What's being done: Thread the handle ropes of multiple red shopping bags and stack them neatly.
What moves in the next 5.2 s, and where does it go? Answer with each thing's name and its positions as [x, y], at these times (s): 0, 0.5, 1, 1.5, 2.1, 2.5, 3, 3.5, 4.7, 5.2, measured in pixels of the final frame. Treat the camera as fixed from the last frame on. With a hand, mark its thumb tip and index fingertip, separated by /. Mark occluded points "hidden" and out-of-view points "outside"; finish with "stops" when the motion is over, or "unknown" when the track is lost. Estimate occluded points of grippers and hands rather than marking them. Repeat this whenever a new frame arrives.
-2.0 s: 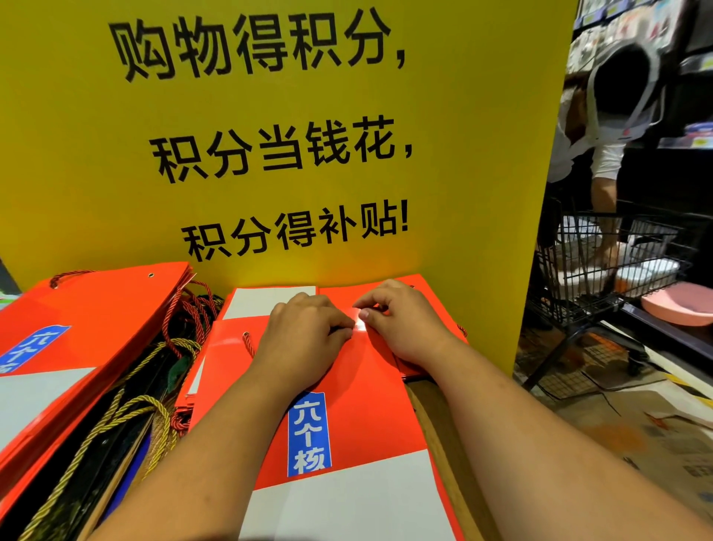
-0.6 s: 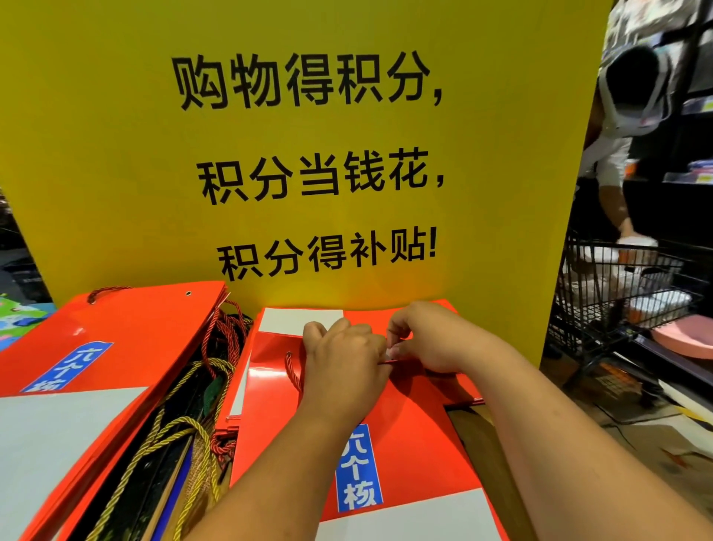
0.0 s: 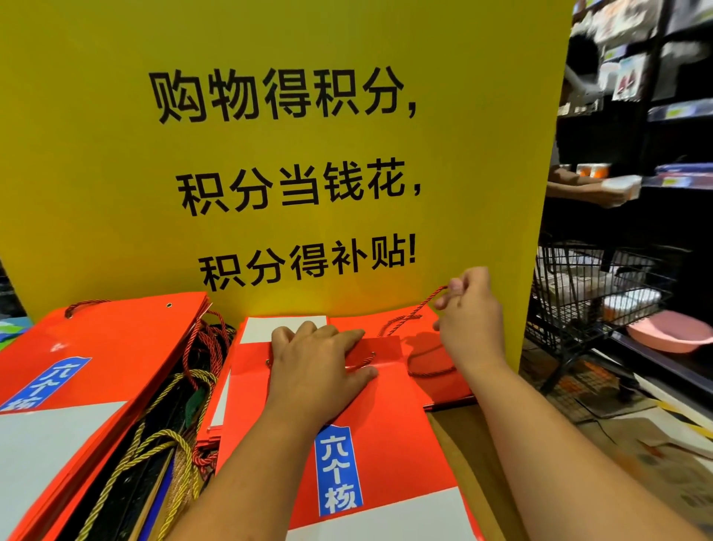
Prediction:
red paper shopping bag with rope handles: [338, 469] [340, 465] [342, 471] [340, 475] [351, 450] [394, 302] [400, 407] [376, 426] [366, 446] [370, 465]
left hand: [381, 359]/[359, 319] [366, 354]/[361, 307] [320, 322]/[326, 359] [267, 311]/[256, 327] [381, 353]/[350, 354] [363, 181]/[372, 195] [321, 343]/[304, 327] [318, 349]/[268, 321] [283, 342]/[286, 323] [283, 338]/[286, 325]
right hand: [463, 280]/[459, 286] [412, 299]/[424, 276] [376, 366]/[377, 330] [375, 357]/[380, 332] [396, 340]/[382, 331] [457, 93]/[388, 125] [432, 302]/[414, 287] [429, 341]/[433, 343] [315, 333]/[314, 327] [315, 344]/[310, 342]

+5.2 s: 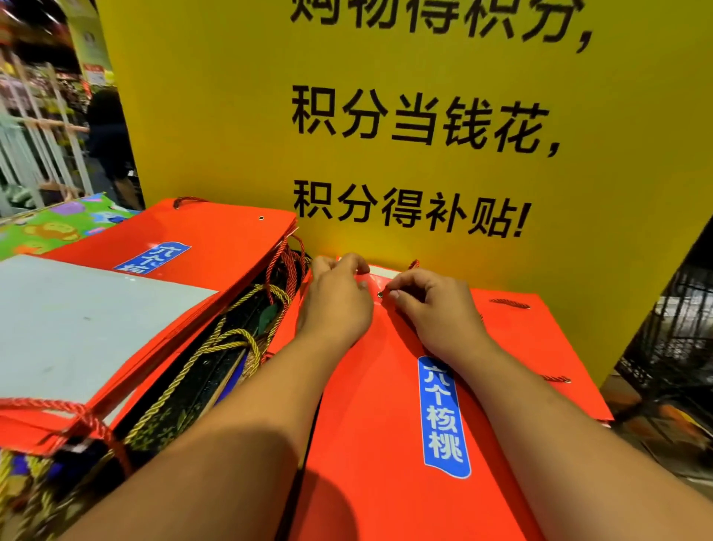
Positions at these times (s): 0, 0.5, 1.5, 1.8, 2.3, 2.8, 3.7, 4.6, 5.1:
red paper shopping bag with rope handles: [423, 429] [423, 428] [421, 416] [425, 412] [429, 416] [432, 411] [434, 407] [422, 413] [438, 406]
left hand: [362, 278]/[367, 266] [362, 284]/[366, 267] [389, 298]/[369, 268] [387, 302]/[361, 289] [387, 306]/[357, 299] [373, 293]/[370, 280] [385, 290]/[379, 266] [363, 277]/[366, 268] [362, 261]/[366, 247]
right hand: [394, 293]/[389, 289] [385, 304]/[381, 299] [413, 279]/[393, 256] [402, 268]/[404, 262] [386, 300]/[375, 284] [403, 287]/[395, 268] [488, 240]/[480, 233] [375, 316]/[388, 307] [506, 238]/[529, 272]

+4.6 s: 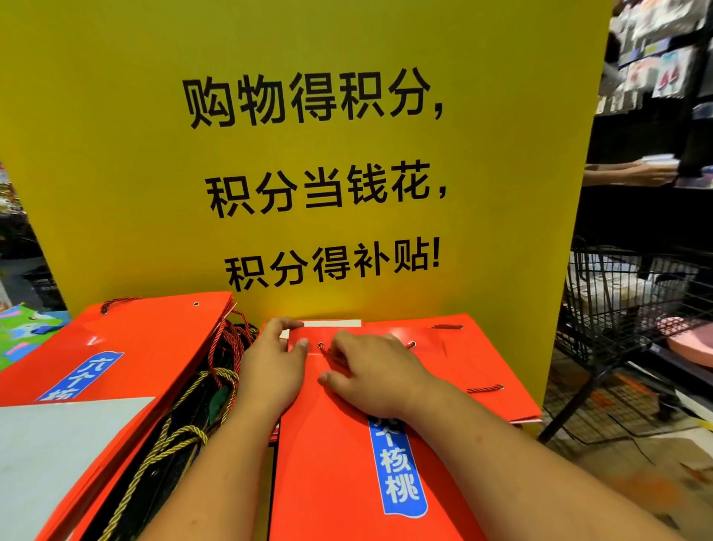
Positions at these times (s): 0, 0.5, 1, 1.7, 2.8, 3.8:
red paper shopping bag with rope handles: [384, 457] [392, 449] [390, 431] [419, 351] [385, 364] [365, 367]
left hand: [305, 339]/[306, 330] [300, 325]/[300, 311] [295, 307]/[278, 287] [364, 342]/[382, 291] [347, 418]/[352, 372] [355, 374]/[320, 336]
right hand: [322, 374]/[334, 362] [412, 282]/[436, 307] [395, 260]/[399, 251] [527, 175]/[530, 180] [471, 354]/[477, 348] [394, 365]/[413, 328]

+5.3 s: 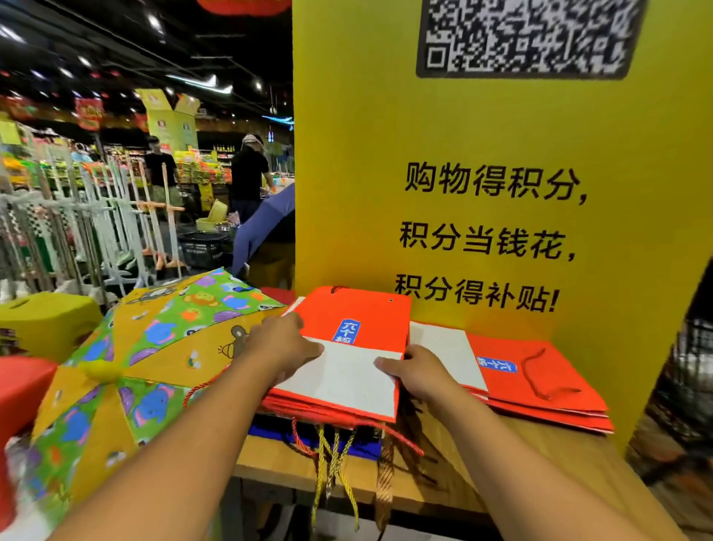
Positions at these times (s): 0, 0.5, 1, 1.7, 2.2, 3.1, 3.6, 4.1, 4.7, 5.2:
red paper shopping bag with rope handles: [343, 346] [366, 354] [373, 355] [454, 352] [475, 416] [474, 427] [482, 403] [469, 410] [466, 429] [466, 434]
left hand: [321, 345]/[300, 322] [356, 356]/[328, 344] [374, 347]/[346, 324] [424, 294]/[392, 270] [454, 348]/[421, 339] [464, 330]/[452, 343] [528, 262]/[532, 273] [489, 320]/[496, 325] [500, 354]/[494, 359] [497, 353]/[493, 358]
right hand: [375, 360]/[383, 359] [411, 363]/[417, 359] [426, 360]/[425, 357] [518, 347]/[504, 340] [512, 362]/[513, 341] [500, 364]/[508, 350] [498, 366]/[505, 352] [506, 367]/[501, 355] stops

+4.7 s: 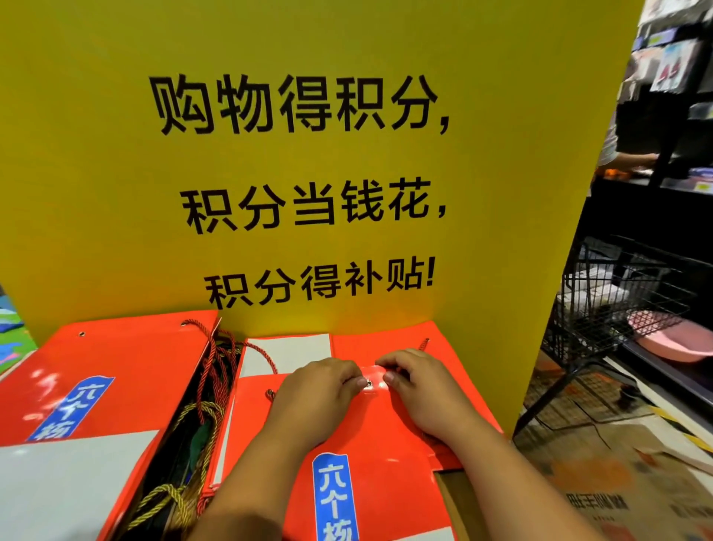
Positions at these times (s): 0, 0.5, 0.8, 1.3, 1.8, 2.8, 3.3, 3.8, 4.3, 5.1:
red paper shopping bag with rope handles: [334, 491] [335, 498] [335, 501] [336, 499] [343, 463] [340, 489] [339, 484] [341, 488] [341, 499] [332, 474]
left hand: [366, 372]/[361, 377] [363, 368]/[361, 374] [365, 368]/[362, 374] [376, 384]/[364, 367] [386, 406]/[356, 393] [389, 385]/[358, 354] [367, 372]/[360, 367] [347, 339]/[334, 378] [275, 315]/[275, 335] [364, 331]/[342, 296]
right hand: [385, 376]/[375, 364] [385, 375]/[374, 363] [384, 376]/[374, 363] [386, 376]/[377, 368] [385, 377]/[403, 370] [421, 273]/[417, 282] [431, 249]/[434, 245] [377, 345]/[376, 354] [372, 365]/[374, 369] [382, 377]/[367, 360]

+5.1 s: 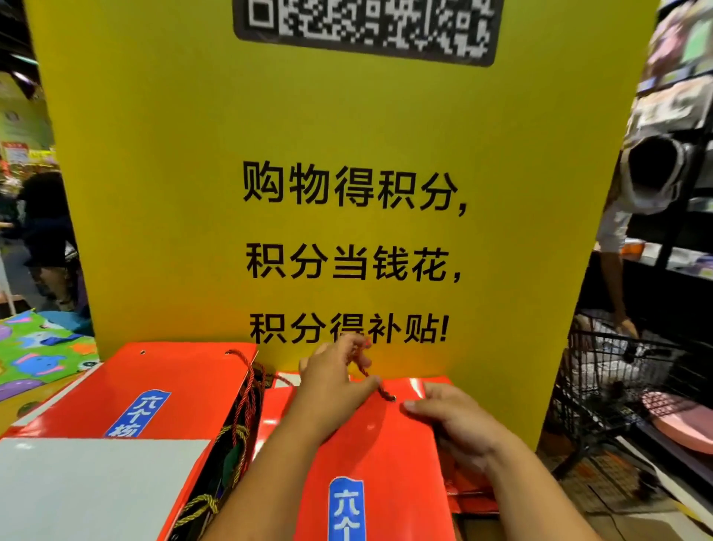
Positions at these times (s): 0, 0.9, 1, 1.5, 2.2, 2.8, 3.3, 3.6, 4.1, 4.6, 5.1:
red paper shopping bag with rope handles: [351, 502] [407, 496] [404, 500] [398, 508] [389, 524] [386, 502] [381, 513] [382, 518] [383, 523] [382, 517] [383, 477]
left hand: [387, 375]/[370, 343] [336, 413]/[337, 399] [331, 431]/[312, 404] [355, 410]/[312, 367] [355, 416]/[320, 377] [344, 408]/[323, 377] [318, 401]/[325, 382] [318, 400]/[323, 380] [316, 402]/[323, 380] [330, 409]/[328, 384] [337, 427]/[318, 423]
right hand: [400, 416]/[386, 402] [416, 404]/[397, 391] [432, 415]/[420, 397] [420, 412]/[427, 409] [427, 376]/[392, 353] [368, 363]/[361, 363] [346, 401]/[345, 398] [343, 404]/[345, 405] [337, 412]/[337, 412] [348, 403]/[347, 396] [346, 402]/[341, 400]

